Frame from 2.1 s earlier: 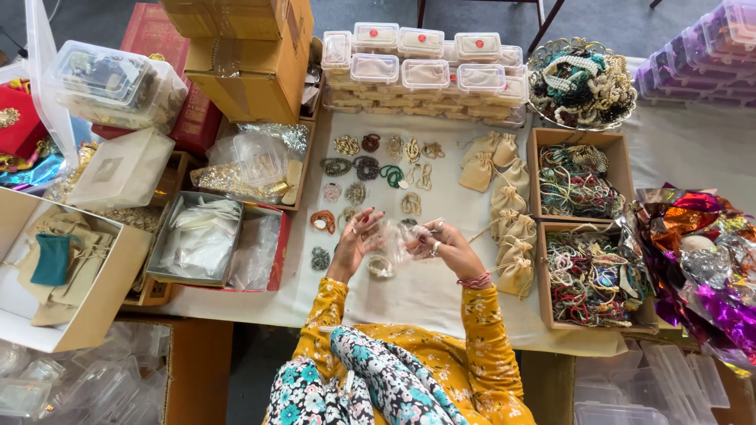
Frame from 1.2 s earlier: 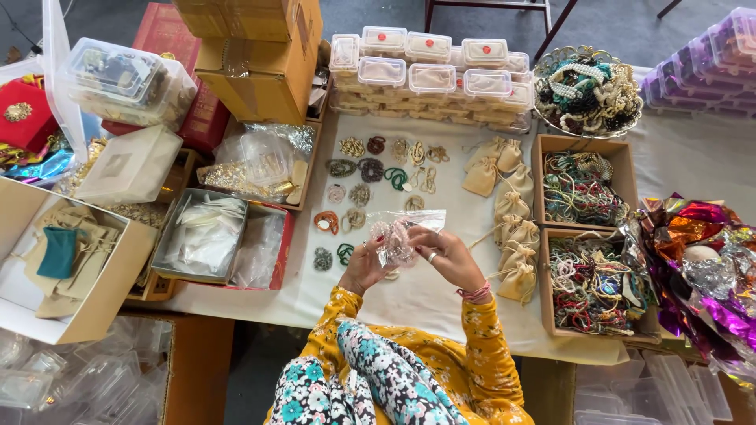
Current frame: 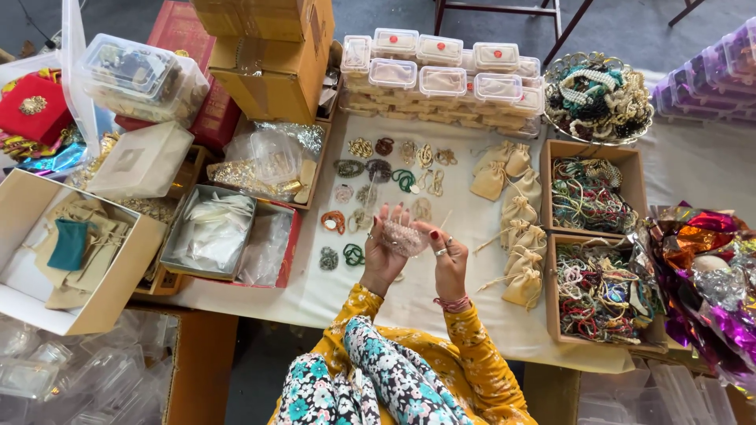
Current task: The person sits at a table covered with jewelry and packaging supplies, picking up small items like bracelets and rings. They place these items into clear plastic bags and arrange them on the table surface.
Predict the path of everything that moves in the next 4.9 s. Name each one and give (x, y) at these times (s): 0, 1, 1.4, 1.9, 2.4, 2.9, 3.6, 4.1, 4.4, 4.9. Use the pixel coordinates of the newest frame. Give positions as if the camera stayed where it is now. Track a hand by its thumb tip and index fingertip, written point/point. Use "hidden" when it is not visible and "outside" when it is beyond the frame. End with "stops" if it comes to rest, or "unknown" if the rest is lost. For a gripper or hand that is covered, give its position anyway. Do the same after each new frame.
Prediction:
clear plastic bag of pink beads: (406, 236) (400, 220) (405, 224) (418, 234) (416, 241) (420, 244) (421, 251) (411, 233) stops
left hand: (376, 220)/(384, 205) (366, 206)/(371, 196) (376, 210)/(384, 203) (387, 218)/(393, 209) (389, 222)/(395, 214) (394, 226)/(403, 220) (408, 236)/(417, 234) (380, 223)/(395, 217) (383, 223)/(396, 219) (386, 225)/(400, 221)
right hand: (432, 232)/(419, 225) (417, 242)/(413, 241) (429, 237)/(425, 243) (445, 231)/(433, 225) (476, 231)/(451, 221) (430, 238)/(427, 228) (440, 236)/(427, 236) (439, 238)/(438, 234) (445, 238)/(448, 231) (461, 230)/(456, 226)

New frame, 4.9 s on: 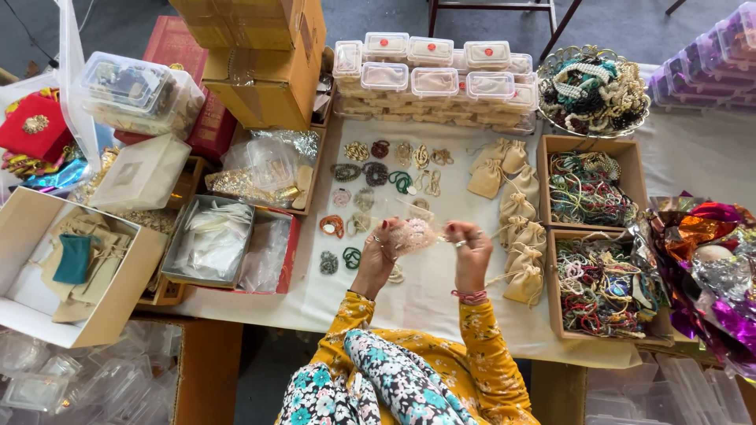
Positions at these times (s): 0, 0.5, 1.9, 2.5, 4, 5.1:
clear plastic bag of pink beads: (410, 233) (411, 235) (419, 245) stops
left hand: (381, 224)/(396, 220) (390, 225)/(403, 226) (389, 226)/(389, 222) (391, 227)/(398, 211) (392, 225)/(393, 225) (396, 229)/(381, 213)
right hand: (455, 226)/(451, 223) (453, 223)/(445, 216) (452, 230)/(454, 225) (459, 235)/(445, 225) (438, 236)/(443, 216) (451, 230)/(452, 223)

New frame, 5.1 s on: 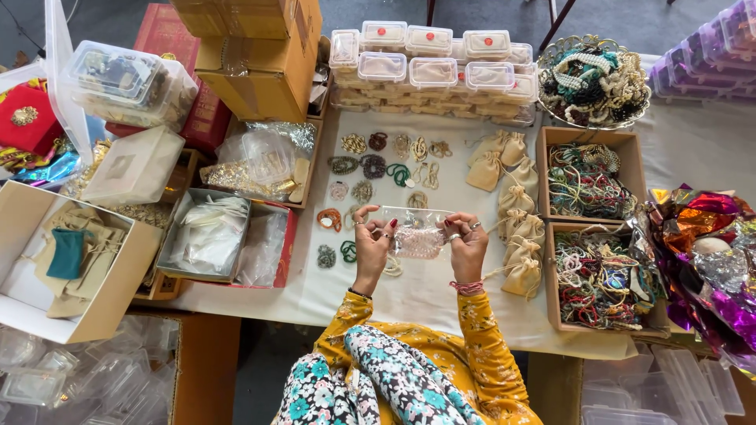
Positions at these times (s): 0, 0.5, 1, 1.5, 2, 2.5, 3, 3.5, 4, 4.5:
clear plastic bag of pink beads: (417, 236) (415, 234) (416, 234) (409, 246) (408, 243) (396, 240) (389, 247) (390, 263) (464, 239) (465, 241)
left hand: (394, 223)/(378, 207) (393, 222)/(396, 216) (405, 245)/(399, 213) (395, 249)/(395, 237) (386, 231)/(389, 234) (377, 225)/(394, 228) (368, 221)/(385, 214) (366, 240)/(377, 236) (376, 246)/(386, 247) (371, 251)/(379, 249)
right hand: (450, 224)/(451, 217) (440, 228)/(436, 212) (435, 239)/(435, 216) (427, 250)/(427, 239) (433, 239)/(428, 233) (421, 243)/(414, 241) (403, 263)/(399, 267) (400, 270)/(387, 250) (470, 253)/(470, 234) (465, 255)/(478, 235)

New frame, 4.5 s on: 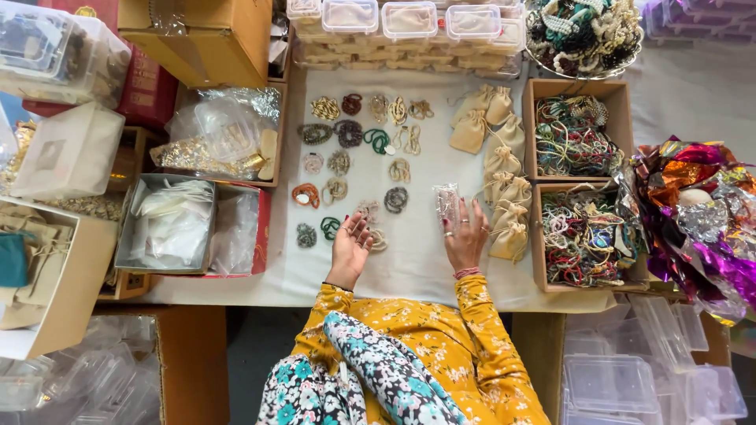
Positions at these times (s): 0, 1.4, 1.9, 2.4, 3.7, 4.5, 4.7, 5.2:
clear plastic bag of pink beads: (448, 208) (460, 189) (465, 179) (468, 187) stops
small clear zip bag: hidden hidden hidden hidden (341, 215) (362, 238) stops
left hand: (348, 218)/(357, 216) (326, 220)/(335, 213) (330, 215)/(339, 209) (311, 217)/(314, 209) (320, 218)/(323, 215) (345, 225)/(353, 228) (342, 224)/(350, 229) (341, 219)/(342, 227)
right hand: (447, 220)/(461, 199) (431, 204)/(447, 179) (444, 199)/(453, 175) (390, 216)/(394, 191) (384, 220)/(366, 212) (381, 241)/(374, 236) (381, 241)/(374, 234) (387, 238)/(383, 239)

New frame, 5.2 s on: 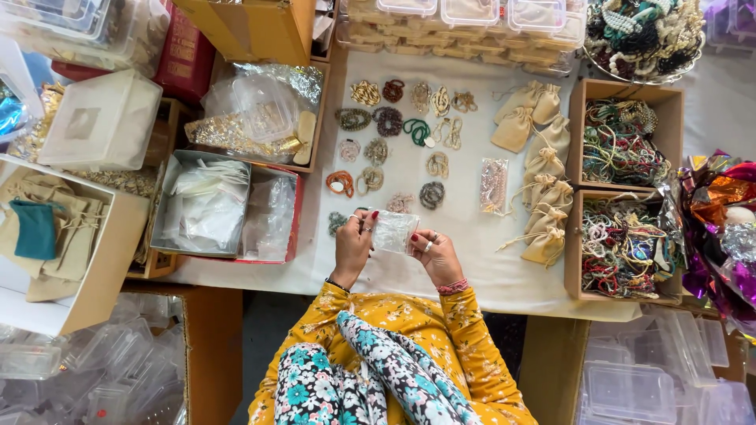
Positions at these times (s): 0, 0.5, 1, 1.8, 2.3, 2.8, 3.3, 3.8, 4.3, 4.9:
small clear zip bag: (395, 231) (396, 240) (396, 240) (403, 245) (400, 223) (382, 211) (384, 211) (390, 213) (397, 235) (407, 243)
pale beige bead bracelet: (422, 97) (422, 97) (422, 97) (422, 97) (422, 97) (422, 97) (430, 89) (433, 154) (403, 230) (408, 242)
left hand: (375, 213)/(374, 221) (403, 233)/(389, 238) (395, 234)/(390, 239) (406, 264)/(413, 221) (404, 234)/(395, 208) (396, 219)/(383, 193) (398, 219)/(385, 192) (405, 224)/(390, 193) (413, 246)/(401, 211) (421, 257)/(412, 214)
right hand: (418, 236)/(413, 236) (401, 247)/(406, 246) (406, 246)/(402, 241) (399, 249)/(409, 250) (417, 210)/(413, 208) (418, 100)/(422, 68) (425, 89)/(421, 80) (448, 150)/(441, 142) (412, 236)/(408, 217) (420, 245)/(416, 234)

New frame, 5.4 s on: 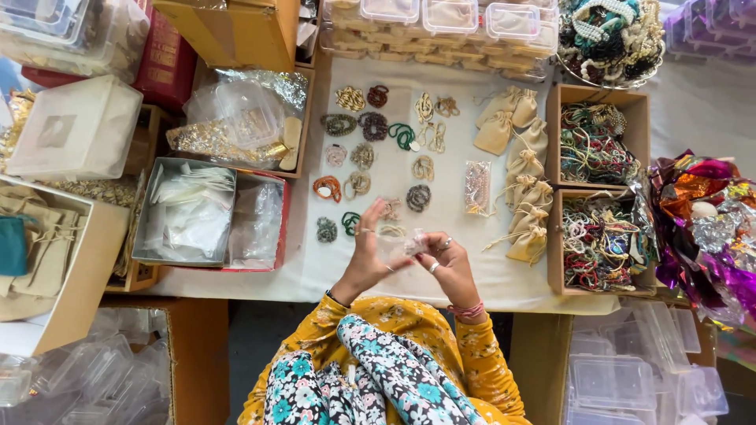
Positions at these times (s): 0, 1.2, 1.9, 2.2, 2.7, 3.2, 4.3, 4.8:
pale beige bead bracelet: (415, 246) (399, 243) (408, 240) (403, 253) (402, 253) (410, 251) (404, 247) (405, 256)
left hand: (413, 261)/(381, 202) (393, 247)/(410, 222) (396, 235)/(413, 229) (398, 240)/(400, 241) (392, 235)/(396, 236) (398, 249)/(406, 243) (396, 250)/(399, 237) (393, 240)/(393, 242)
right hand: (420, 257)/(419, 244) (427, 245)/(427, 239) (416, 249)/(420, 239) (418, 248)/(421, 238) (418, 248)/(426, 230) (431, 248)/(428, 245) (418, 253)/(415, 241) (421, 251)/(415, 241)

